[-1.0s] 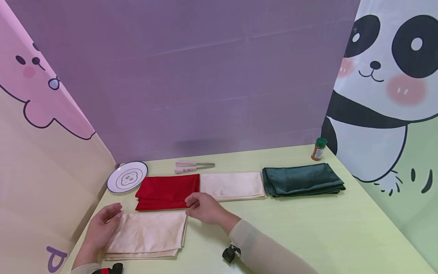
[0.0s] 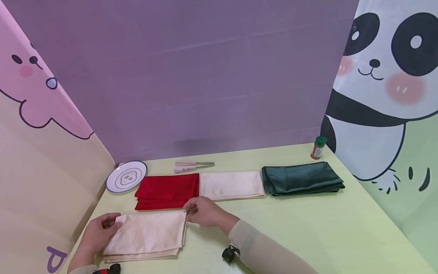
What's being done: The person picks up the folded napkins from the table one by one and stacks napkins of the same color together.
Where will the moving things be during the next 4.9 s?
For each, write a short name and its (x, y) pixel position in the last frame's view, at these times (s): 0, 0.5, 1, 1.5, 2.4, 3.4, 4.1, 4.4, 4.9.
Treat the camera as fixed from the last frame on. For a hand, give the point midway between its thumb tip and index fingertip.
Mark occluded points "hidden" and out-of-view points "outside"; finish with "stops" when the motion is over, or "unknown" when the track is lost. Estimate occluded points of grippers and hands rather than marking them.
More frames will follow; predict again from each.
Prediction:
folded cream satin napkin: (146, 234) (147, 235) (148, 233) (150, 235) (159, 222) (164, 213) (169, 203) (174, 199) (185, 189)
left hand: (134, 217) (134, 218) (134, 211) (135, 208) (137, 205) (139, 200) (141, 191) (145, 188) (156, 179)
right hand: (195, 212) (195, 213) (196, 213) (198, 219) (203, 200) (205, 189) (212, 181) (217, 177) (227, 167)

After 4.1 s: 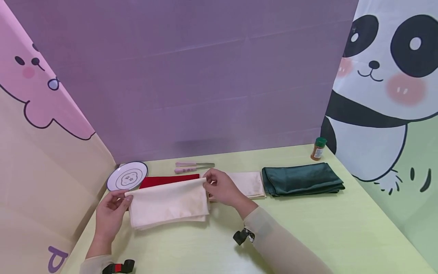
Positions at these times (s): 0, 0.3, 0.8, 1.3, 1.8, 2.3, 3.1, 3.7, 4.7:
folded cream satin napkin: (169, 203) (174, 199) (186, 189) (194, 183) (204, 179) (212, 175) (222, 174) (226, 178) (229, 183)
left hand: (142, 192) (146, 188) (157, 180) (165, 173) (175, 168) (184, 165) (195, 164) (201, 166) (205, 170)
right hand: (212, 181) (217, 178) (228, 167) (237, 161) (245, 156) (252, 154) (261, 153) (263, 158) (266, 164)

